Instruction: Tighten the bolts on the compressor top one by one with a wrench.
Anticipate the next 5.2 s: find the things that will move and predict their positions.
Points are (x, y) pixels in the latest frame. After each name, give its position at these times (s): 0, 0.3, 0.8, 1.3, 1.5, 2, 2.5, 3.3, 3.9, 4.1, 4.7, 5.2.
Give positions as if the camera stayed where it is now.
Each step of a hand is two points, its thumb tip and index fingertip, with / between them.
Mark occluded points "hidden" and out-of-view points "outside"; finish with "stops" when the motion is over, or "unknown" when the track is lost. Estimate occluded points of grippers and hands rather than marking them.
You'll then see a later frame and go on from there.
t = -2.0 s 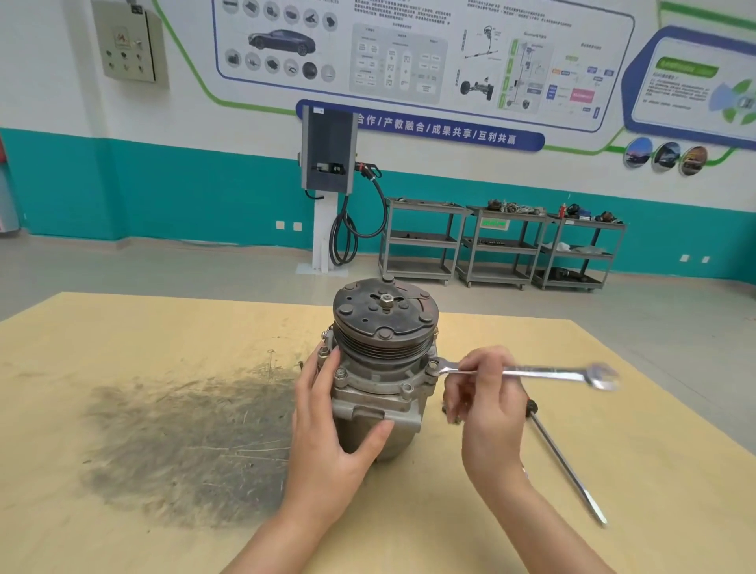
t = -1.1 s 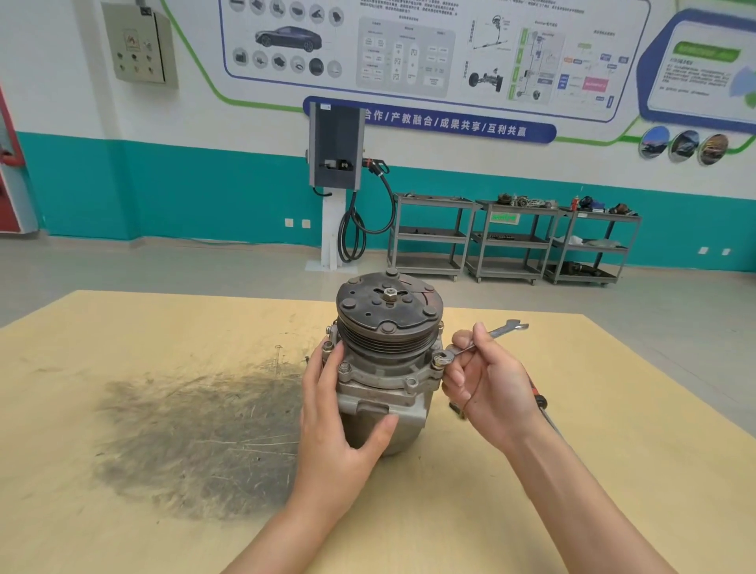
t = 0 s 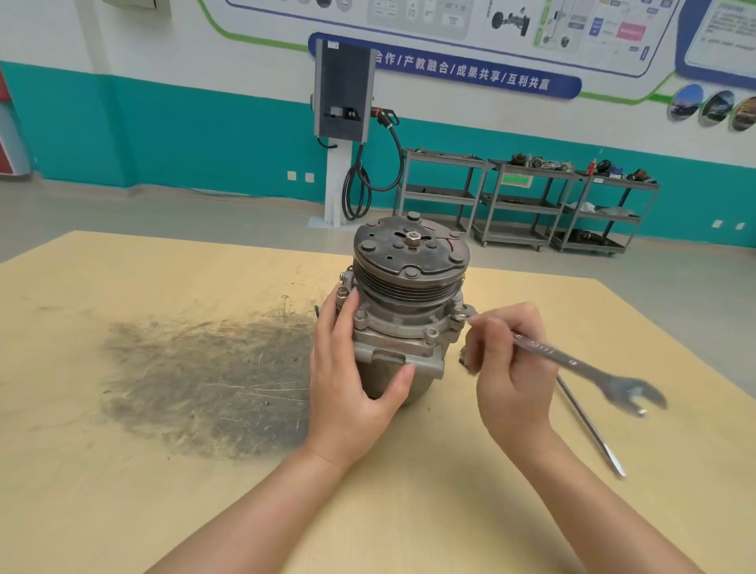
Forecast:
silver open-end wrench: (553, 355) (576, 302) (498, 282) (534, 371) (569, 325) (550, 309) (580, 307) (535, 304) (533, 304) (515, 298) (553, 315) (549, 296)
right hand: (503, 308)/(478, 325) (561, 274)/(510, 299) (487, 270)/(483, 294) (491, 320)/(475, 329) (543, 299)/(502, 316) (530, 285)/(497, 308) (577, 280)/(513, 304) (550, 283)/(526, 297) (547, 282)/(521, 297) (525, 273)/(504, 290) (557, 288)/(526, 308) (575, 267)/(535, 294)

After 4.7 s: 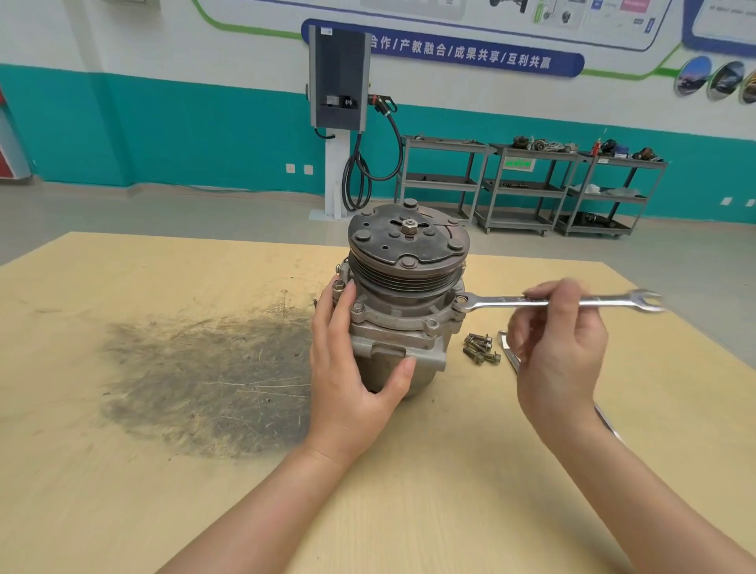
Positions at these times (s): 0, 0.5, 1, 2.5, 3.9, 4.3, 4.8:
silver open-end wrench: (558, 302) (553, 282) (517, 285) (499, 273) (487, 255) (492, 257) (486, 249)
right hand: (561, 273)/(529, 296) (580, 251)/(538, 280) (537, 252)/(507, 278) (509, 242)/(496, 269) (485, 222)/(480, 254) (491, 225)/(482, 257) (485, 213)/(476, 249)

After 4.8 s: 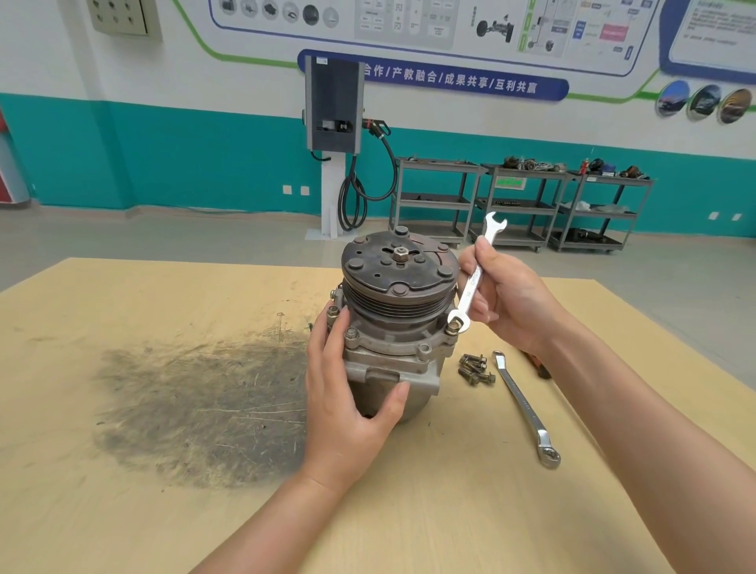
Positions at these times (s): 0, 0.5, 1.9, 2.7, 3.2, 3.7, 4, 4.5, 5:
silver open-end wrench: (476, 273) (491, 285) (569, 325) (488, 298) (502, 302) (567, 354) (539, 309) (511, 309) (556, 339)
right hand: (474, 238)/(466, 274) (496, 253)/(482, 283) (552, 292)/(522, 318) (491, 274)/(480, 295) (510, 272)/(488, 302) (547, 314)/(511, 331) (553, 283)/(517, 312) (523, 282)/(495, 306) (535, 306)/(507, 326)

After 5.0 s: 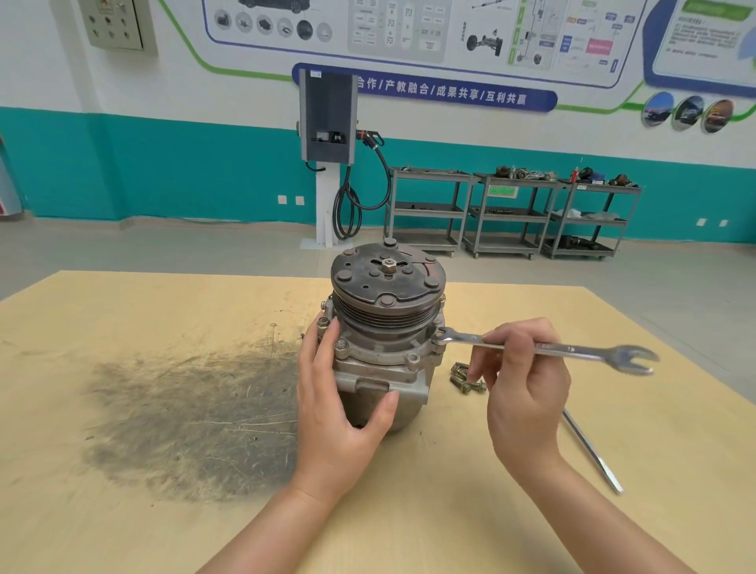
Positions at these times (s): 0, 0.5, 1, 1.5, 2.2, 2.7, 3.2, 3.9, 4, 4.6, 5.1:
silver open-end wrench: (539, 348) (520, 315) (512, 318) (527, 330) (534, 326) (524, 326) (520, 334) (545, 331) (535, 329) (536, 339) (558, 337)
right hand: (518, 316)/(492, 336) (535, 290)/(495, 316) (520, 290)/(490, 319) (533, 306)/(492, 330) (540, 296)/(502, 326) (529, 301)/(497, 329) (524, 312)/(487, 335) (547, 302)/(504, 330) (545, 306)/(506, 330) (513, 311)/(493, 338) (555, 309)/(514, 334)

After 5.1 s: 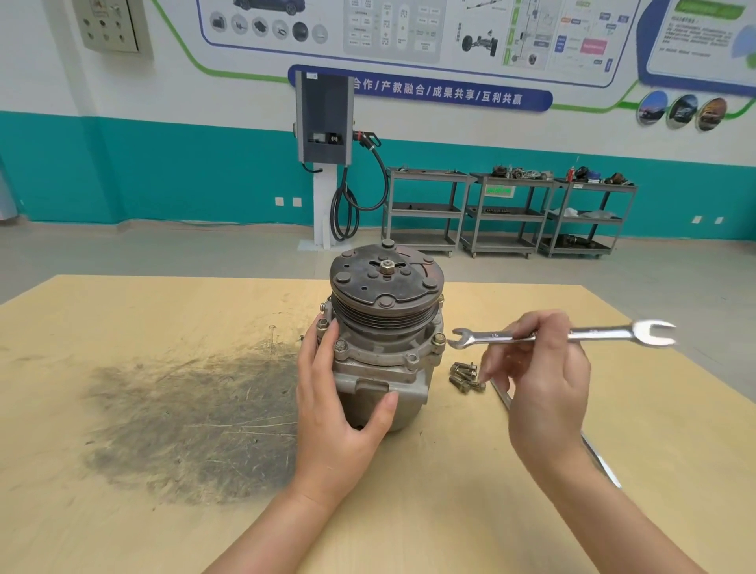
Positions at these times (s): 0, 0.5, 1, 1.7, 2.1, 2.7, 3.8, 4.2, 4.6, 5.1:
silver open-end wrench: (555, 336) (526, 330) (534, 367) (534, 337) (525, 337) (543, 337) (535, 336) (531, 364) (557, 342) (517, 333)
right hand: (553, 308)/(512, 334) (526, 308)/(492, 333) (494, 337)/(467, 349) (539, 314)/(493, 337) (520, 315)/(483, 340) (537, 313)/(494, 338) (525, 313)/(483, 336) (482, 330)/(462, 344) (537, 314)/(500, 336) (510, 312)/(482, 332)

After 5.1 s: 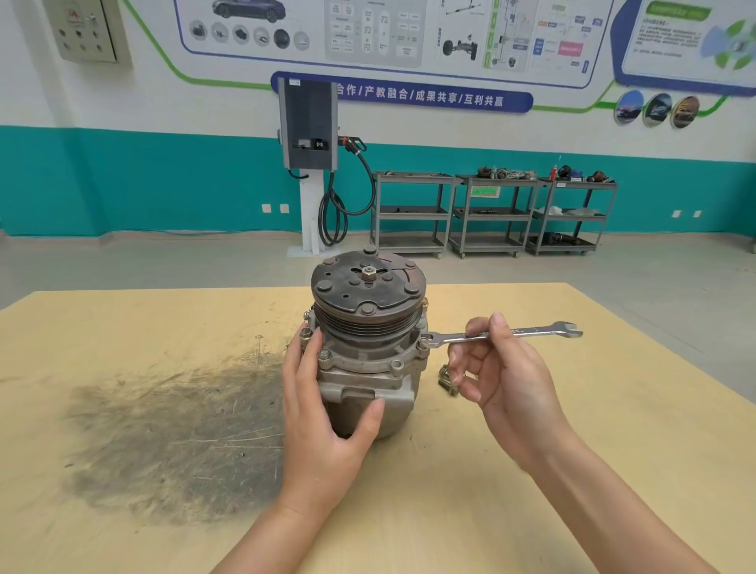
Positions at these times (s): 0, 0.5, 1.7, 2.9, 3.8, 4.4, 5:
silver open-end wrench: (501, 335) (518, 344) (511, 339) (499, 338) (499, 335) (545, 354) (504, 380)
right hand: (493, 314)/(466, 335) (493, 318)/(461, 345) (506, 313)/(474, 341) (490, 317)/(466, 342) (496, 313)/(459, 336) (524, 323)/(477, 341) (453, 345)/(438, 359)

